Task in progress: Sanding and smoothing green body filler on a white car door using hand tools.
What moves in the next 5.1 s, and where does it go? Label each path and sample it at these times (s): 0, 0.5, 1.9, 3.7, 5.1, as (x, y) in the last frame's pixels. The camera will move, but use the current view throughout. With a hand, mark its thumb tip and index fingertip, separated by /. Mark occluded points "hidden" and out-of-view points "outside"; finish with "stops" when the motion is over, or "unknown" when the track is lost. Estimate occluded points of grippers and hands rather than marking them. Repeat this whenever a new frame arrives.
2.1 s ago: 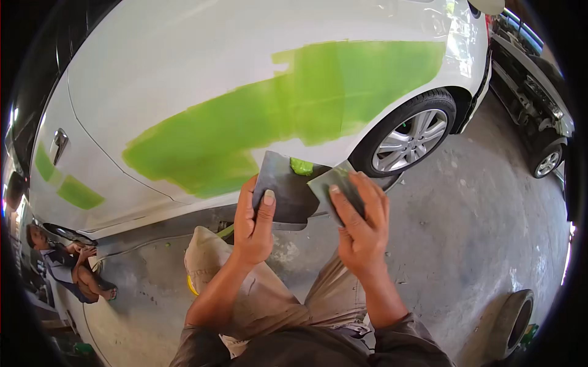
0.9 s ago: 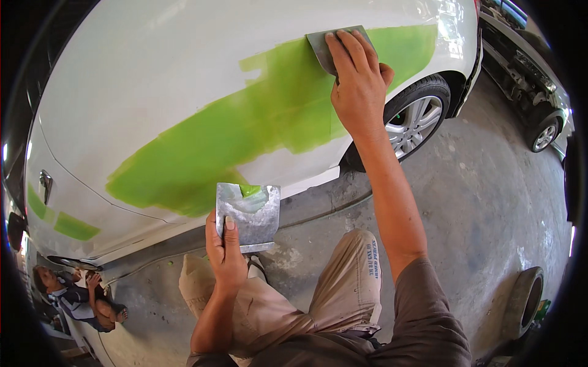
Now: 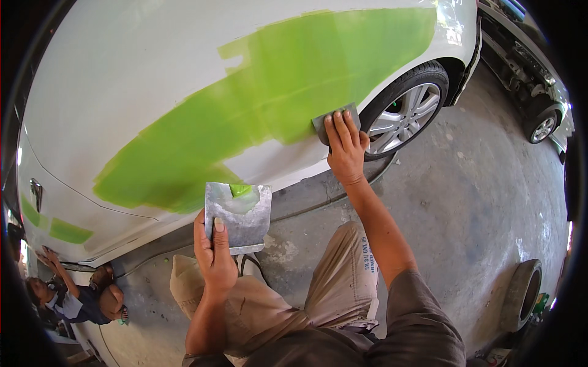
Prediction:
large metal putty plate with green filler: (239, 217) (241, 216) (249, 218) (253, 209) (253, 215)
small gray metal spreader: (334, 123) (341, 115) (334, 149) (358, 28) (359, 46)
left hand: (217, 224)/(215, 204) (220, 224)/(218, 204) (220, 223)/(221, 198) (232, 216)/(229, 195) (232, 222)/(231, 202)
right hand: (338, 137)/(329, 118) (341, 133)/(335, 105) (336, 165)/(329, 143) (360, 53)/(353, 20) (362, 74)/(356, 39)

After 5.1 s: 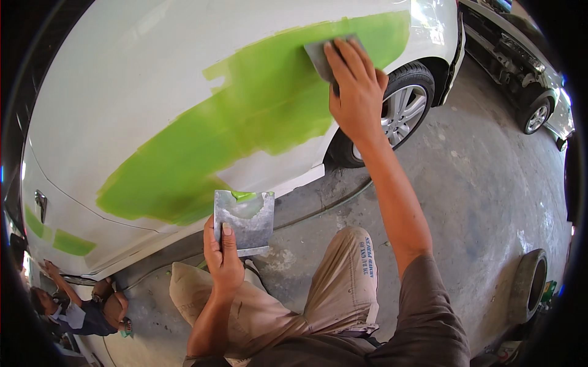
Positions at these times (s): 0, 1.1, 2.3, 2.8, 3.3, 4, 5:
large metal putty plate with green filler: (244, 222) (260, 224) (275, 199) (188, 239) (196, 240) (200, 243) (200, 244)
small gray metal spreader: (333, 57) (338, 142) (310, 215) (349, 38) (348, 52) (359, 99) (361, 109)
left hand: (224, 228)/(223, 210) (231, 230)/(232, 208) (262, 232)/(250, 203) (174, 251)/(166, 233) (180, 251)/(174, 236) stops
right hand: (338, 82)/(329, 50) (344, 165)/(334, 141) (328, 237)/(309, 197) (355, 60)/(344, 31) (361, 74)/(347, 44) (363, 117)/(354, 90) (369, 127)/(354, 106)

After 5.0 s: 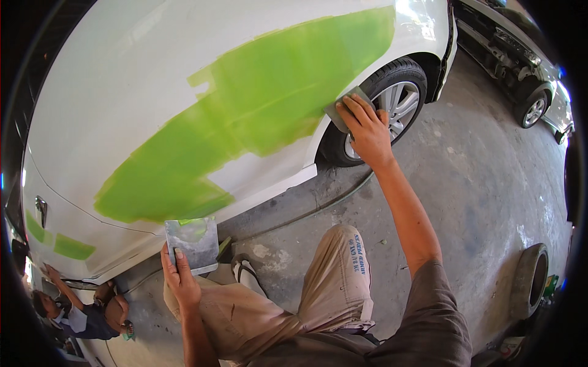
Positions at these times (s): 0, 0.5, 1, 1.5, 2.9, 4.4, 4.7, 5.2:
large metal putty plate with green filler: (193, 245) (194, 244) (191, 243) (192, 244) (246, 240) (250, 234) (243, 238) (258, 223)
small gray metal spreader: (347, 108) (349, 31) (352, 61) (358, 94) (330, 174) (389, 62) (374, 22) (375, 42)
left hand: (177, 254)/(172, 238) (176, 253)/(172, 238) (175, 252)/(171, 239) (174, 252)/(170, 239) (216, 241)/(216, 220) (223, 247)/(217, 224) (225, 245)/(225, 230) (238, 226)/(240, 215)
right hand: (357, 126)/(340, 106) (356, 52)/(344, 23) (364, 86)/(349, 55) (363, 111)/(353, 85) (345, 205)/(329, 168) (386, 86)/(389, 52) (374, 44)/(371, 16) (379, 66)/(371, 37)

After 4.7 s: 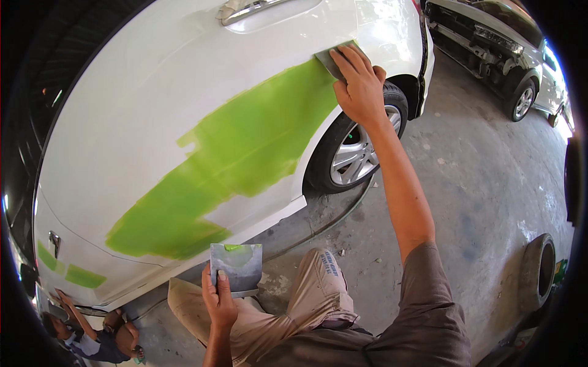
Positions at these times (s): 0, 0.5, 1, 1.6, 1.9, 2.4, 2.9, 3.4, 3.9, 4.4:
large metal putty plate with green filler: (237, 268) (250, 254) (252, 257) (256, 255) (257, 257) (257, 255) (259, 253) (261, 254) stops
small gray metal spreader: (338, 60) (341, 79) (346, 101) (338, 92) (346, 116) (343, 56) (351, 93) (350, 53) (350, 104) (349, 51)
left hand: (221, 274)/(221, 262) (232, 258)/(234, 248) (235, 260)/(236, 250) (239, 260)/(239, 248) (239, 260)/(240, 249) (240, 259)/(242, 249) (242, 256)/(243, 247) (242, 257)/(244, 247) (245, 255)/(247, 247) (244, 260)/(246, 250)
right hand: (340, 82)/(334, 55) (347, 102)/(337, 75) (351, 125)/(342, 96) (345, 115)/(336, 91) (352, 138)/(342, 112) (350, 77)/(342, 51) (354, 118)/(346, 90) (355, 74)/(348, 49) (353, 125)/(345, 100) (355, 68)/(348, 46)

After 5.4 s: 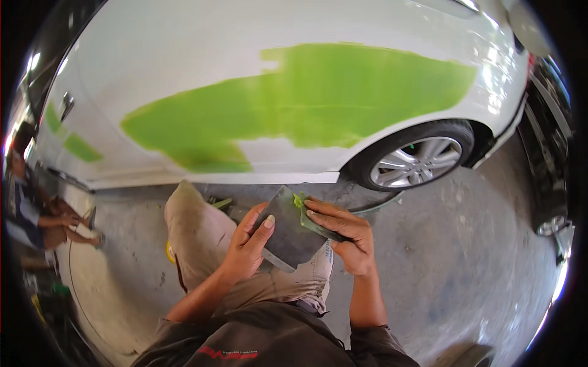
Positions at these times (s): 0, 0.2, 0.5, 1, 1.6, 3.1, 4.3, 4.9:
large metal putty plate with green filler: (288, 231) (268, 234) (235, 210) (267, 256) (283, 218) (336, 190) stops
small gray metal spreader: (320, 224) (308, 223) (303, 220) (309, 222) (332, 196) outside outside outside
left hand: (267, 220)/(274, 205) (241, 228)/(248, 210) (219, 229)/(216, 208) (251, 250)/(253, 229) (250, 216)/(255, 186) (322, 193)/(328, 173) (320, 192)/(328, 171) (317, 192)/(324, 173)
right hand: (332, 246)/(310, 214) (318, 238)/(299, 212) (346, 212)/(313, 202) (353, 213)/(315, 201) (354, 237)/(337, 194) outside outside outside

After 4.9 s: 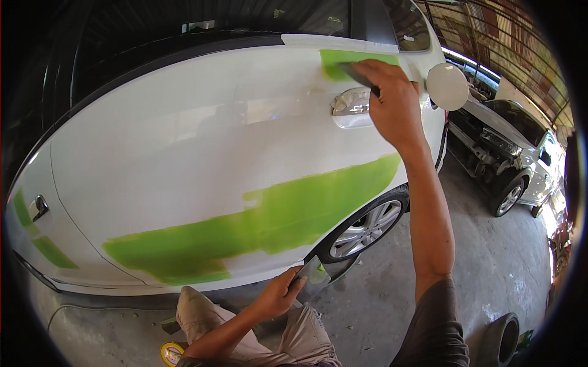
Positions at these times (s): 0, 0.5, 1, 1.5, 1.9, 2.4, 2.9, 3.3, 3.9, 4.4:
small gray metal spreader: (357, 74) (355, 65) (362, 78) (353, 74) (378, 65) (370, 70) (382, 71) (369, 60) (394, 68) (387, 68)
right hand: (373, 93)/(354, 70) (373, 82)/(356, 59) (377, 98)/(361, 69) (378, 90)/(353, 70) (392, 80)/(375, 58) (388, 88)/(371, 64) (393, 89)/(379, 62) (388, 73)/(370, 56) (410, 83)/(393, 61) (404, 85)/(386, 63)

